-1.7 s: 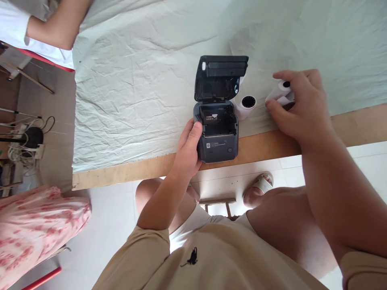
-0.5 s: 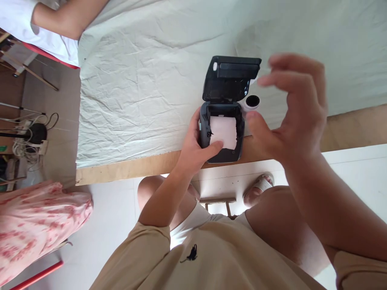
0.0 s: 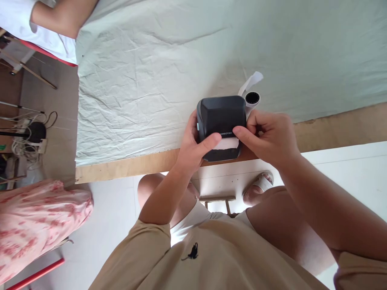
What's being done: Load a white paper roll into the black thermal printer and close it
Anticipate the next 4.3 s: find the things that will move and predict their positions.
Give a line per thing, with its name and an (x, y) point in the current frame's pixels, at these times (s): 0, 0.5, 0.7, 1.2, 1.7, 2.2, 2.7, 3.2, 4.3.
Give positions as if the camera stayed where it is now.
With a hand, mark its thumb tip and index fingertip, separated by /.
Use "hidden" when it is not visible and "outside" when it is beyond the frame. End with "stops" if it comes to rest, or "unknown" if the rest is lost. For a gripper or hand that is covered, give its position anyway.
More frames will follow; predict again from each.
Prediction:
white paper roll with narrow core: (225, 143) (223, 140) (221, 141) (225, 124) (259, 113) (293, 85) stops
left hand: (222, 127)/(212, 109) (197, 108)/(211, 118) (197, 111)/(205, 125) (204, 109)/(216, 117) (208, 111)/(215, 116) (203, 110)/(213, 114) (205, 111)/(214, 114) (207, 112)/(212, 115) (202, 113)/(213, 117)
right hand: (231, 128)/(259, 138) (226, 126)/(252, 132) (228, 134)/(252, 127) (243, 108)/(242, 113) (258, 108)/(253, 92) (274, 97)/(289, 78) (242, 119)/(239, 98) (245, 119)/(237, 104) (273, 109)/(269, 73)

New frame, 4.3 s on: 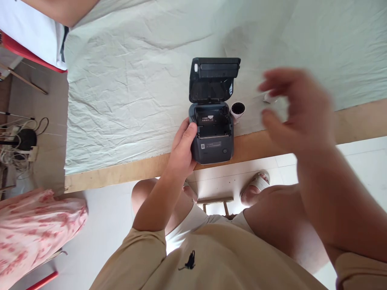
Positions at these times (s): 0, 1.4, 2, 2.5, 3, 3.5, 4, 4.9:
white paper roll with narrow core: (270, 98) (282, 71) (215, 127) (215, 142) (215, 146) (212, 149) (212, 131) hidden
left hand: (191, 117)/(203, 120) (194, 115)/(203, 120) (193, 118)/(205, 122) (220, 147)/(201, 122) (209, 135)/(205, 118) (181, 114)/(201, 126) (178, 112)/(206, 123) (186, 117)/(205, 121)
right hand: (261, 111)/(254, 77) (278, 78)/(284, 72) (228, 124)/(223, 134) (249, 104)/(248, 93) (215, 134)/(246, 150) (219, 141)/(250, 140) (245, 98)/(268, 120) unknown

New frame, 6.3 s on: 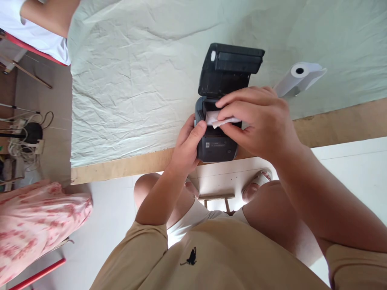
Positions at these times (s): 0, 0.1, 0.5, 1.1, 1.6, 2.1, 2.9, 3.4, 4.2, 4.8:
white paper roll with narrow core: (292, 79) (292, 79) (292, 79) (292, 79) (292, 79) (292, 79) (292, 79) (292, 79) (292, 79) (279, 92)
white paper roll with wide core: (220, 119) (220, 121) (220, 123) (221, 140) (219, 140) (214, 141) (223, 127) (382, 30) (335, 67) (335, 67)
left hand: (205, 113)/(213, 120) (202, 114)/(211, 115) (220, 135)/(203, 100) (218, 126)/(207, 109) (213, 117)/(212, 110) (189, 106)/(206, 120) (203, 113)/(216, 123) (192, 108)/(211, 118) (190, 108)/(210, 115) (192, 108)/(213, 118)
right hand: (226, 115)/(219, 125) (220, 120)/(220, 132) (249, 102)/(248, 107) (223, 123)/(219, 96) (222, 125)/(218, 96) (226, 131)/(218, 98) (229, 126)/(221, 120) (355, 57)/outside (314, 88)/(333, 36) (258, 105)/(266, 81)

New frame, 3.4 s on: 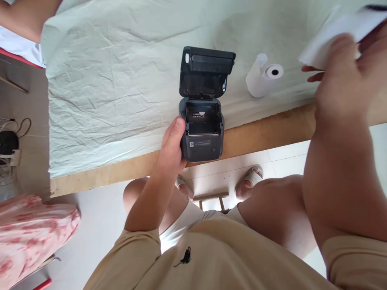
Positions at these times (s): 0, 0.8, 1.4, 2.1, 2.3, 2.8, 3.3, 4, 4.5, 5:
white paper roll with narrow core: (266, 80) (266, 80) (256, 94) (255, 91) (254, 91) (198, 126) (203, 143) (206, 148) (209, 145) (209, 140)
white paper roll with wide core: (339, 36) (307, 69) stops
left hand: (174, 111)/(196, 120) (172, 111)/(195, 117) (173, 111)/(198, 120) (174, 112)/(196, 119) (184, 115)/(196, 121) (193, 124)/(192, 114) (205, 137)/(192, 110) (198, 122)/(199, 119) (192, 115)/(201, 121) (182, 110)/(205, 125)
right hand: (320, 60)/(349, 38) (289, 89)/(300, 41) (241, 106)/(246, 83) (243, 102)/(249, 71) (232, 112)/(247, 74) (211, 132)/(206, 137) (234, 112)/(224, 85) (209, 127)/(207, 94) (213, 124)/(209, 94) (212, 114)/(206, 98)

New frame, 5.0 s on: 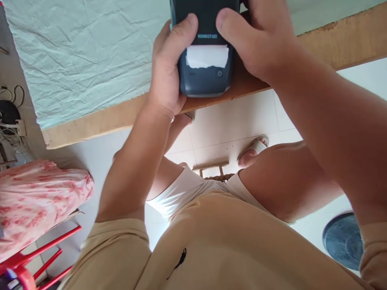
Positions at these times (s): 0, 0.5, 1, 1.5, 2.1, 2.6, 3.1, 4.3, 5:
black thermal printer: (206, 40) (203, 40) (201, 38) (199, 30) (207, 40) (203, 41) (203, 38) (204, 38) (204, 43)
white paper roll with narrow core: (207, 56) (186, 34) (177, 11) hidden outside outside outside stops
white paper roll with wide core: outside outside outside outside outside outside outside outside (204, 40)
left hand: (168, 6)/(201, 26) outside/(199, 3) outside/(190, 27) outside/(193, 30) (187, 4)/(198, 35) (179, 11)/(195, 33) (180, 15)/(196, 35) (187, 14)/(196, 32) (207, 34)/(186, 4)
right hand: (213, 20)/outside (206, 39)/outside (209, 54)/outside unknown

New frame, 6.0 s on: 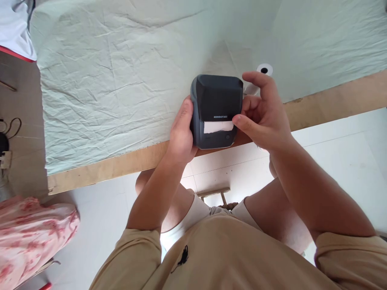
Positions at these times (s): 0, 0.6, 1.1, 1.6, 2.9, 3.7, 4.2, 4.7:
white paper roll with narrow core: (262, 74) (262, 74) (262, 74) (262, 74) (236, 93) (219, 116) (220, 129) (217, 127)
white paper roll with wide core: (218, 126) (220, 105) (226, 106) (308, 64) (287, 64) stops
left hand: (187, 87)/(208, 99) (202, 93)/(213, 105) (203, 98)/(208, 101) (200, 98)/(208, 99) (207, 101)/(207, 97) (224, 126)/(199, 90) (212, 102)/(210, 99) (183, 93)/(202, 104)

